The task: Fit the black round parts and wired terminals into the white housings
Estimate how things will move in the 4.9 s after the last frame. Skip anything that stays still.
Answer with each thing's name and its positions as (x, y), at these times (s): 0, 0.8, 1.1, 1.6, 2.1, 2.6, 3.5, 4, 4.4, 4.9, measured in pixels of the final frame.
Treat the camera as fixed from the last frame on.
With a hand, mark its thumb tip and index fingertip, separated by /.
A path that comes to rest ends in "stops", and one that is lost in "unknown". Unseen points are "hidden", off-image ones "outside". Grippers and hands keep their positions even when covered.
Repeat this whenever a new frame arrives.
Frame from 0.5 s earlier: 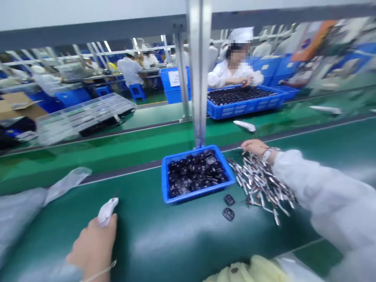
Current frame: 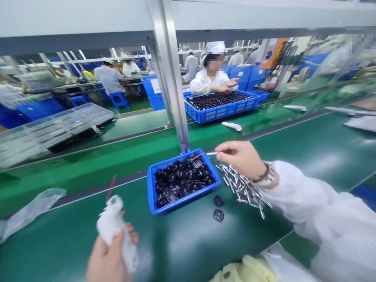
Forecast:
white plastic housing: (87, 255) hidden (149, 264) (169, 233) (190, 218) (196, 204) (169, 217) (186, 240) (194, 264) (199, 263)
wired metal terminal: (210, 154) (191, 225) (192, 190) (188, 199) hidden hidden hidden hidden hidden hidden
black round part: hidden hidden hidden hidden hidden hidden (196, 170) (201, 201) (205, 205) (194, 209)
right hand: (216, 155)/(215, 153) (209, 237)/(203, 244) (198, 188)/(201, 191) (191, 203)/(189, 198) (194, 198)/(185, 194) (232, 200)/(224, 197) (197, 172)/(193, 172) (202, 201)/(195, 197) (206, 211)/(192, 200) (198, 209)/(187, 209)

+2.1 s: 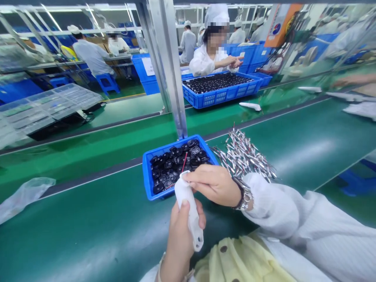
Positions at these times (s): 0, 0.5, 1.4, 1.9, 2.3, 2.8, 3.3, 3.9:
white plastic housing: (189, 210) (186, 208) (169, 218) (181, 227) (187, 239) (192, 241) (190, 229) (188, 199)
black round part: hidden hidden (193, 156) (200, 187) (204, 192) (193, 196) (193, 191) (196, 178)
left hand: (187, 199)/(198, 206) (179, 201)/(191, 194) (166, 210)/(177, 200) (175, 212)/(190, 203) (181, 219)/(195, 210) (186, 220)/(200, 211) (188, 210)/(196, 206) (194, 197)/(195, 195)
right hand: (192, 185)/(181, 180) (230, 185)/(222, 183) (195, 158)/(189, 159) (201, 188)/(193, 184) (205, 198)/(190, 187) (197, 196)/(185, 197) (196, 194)/(194, 186) (196, 177)/(189, 172)

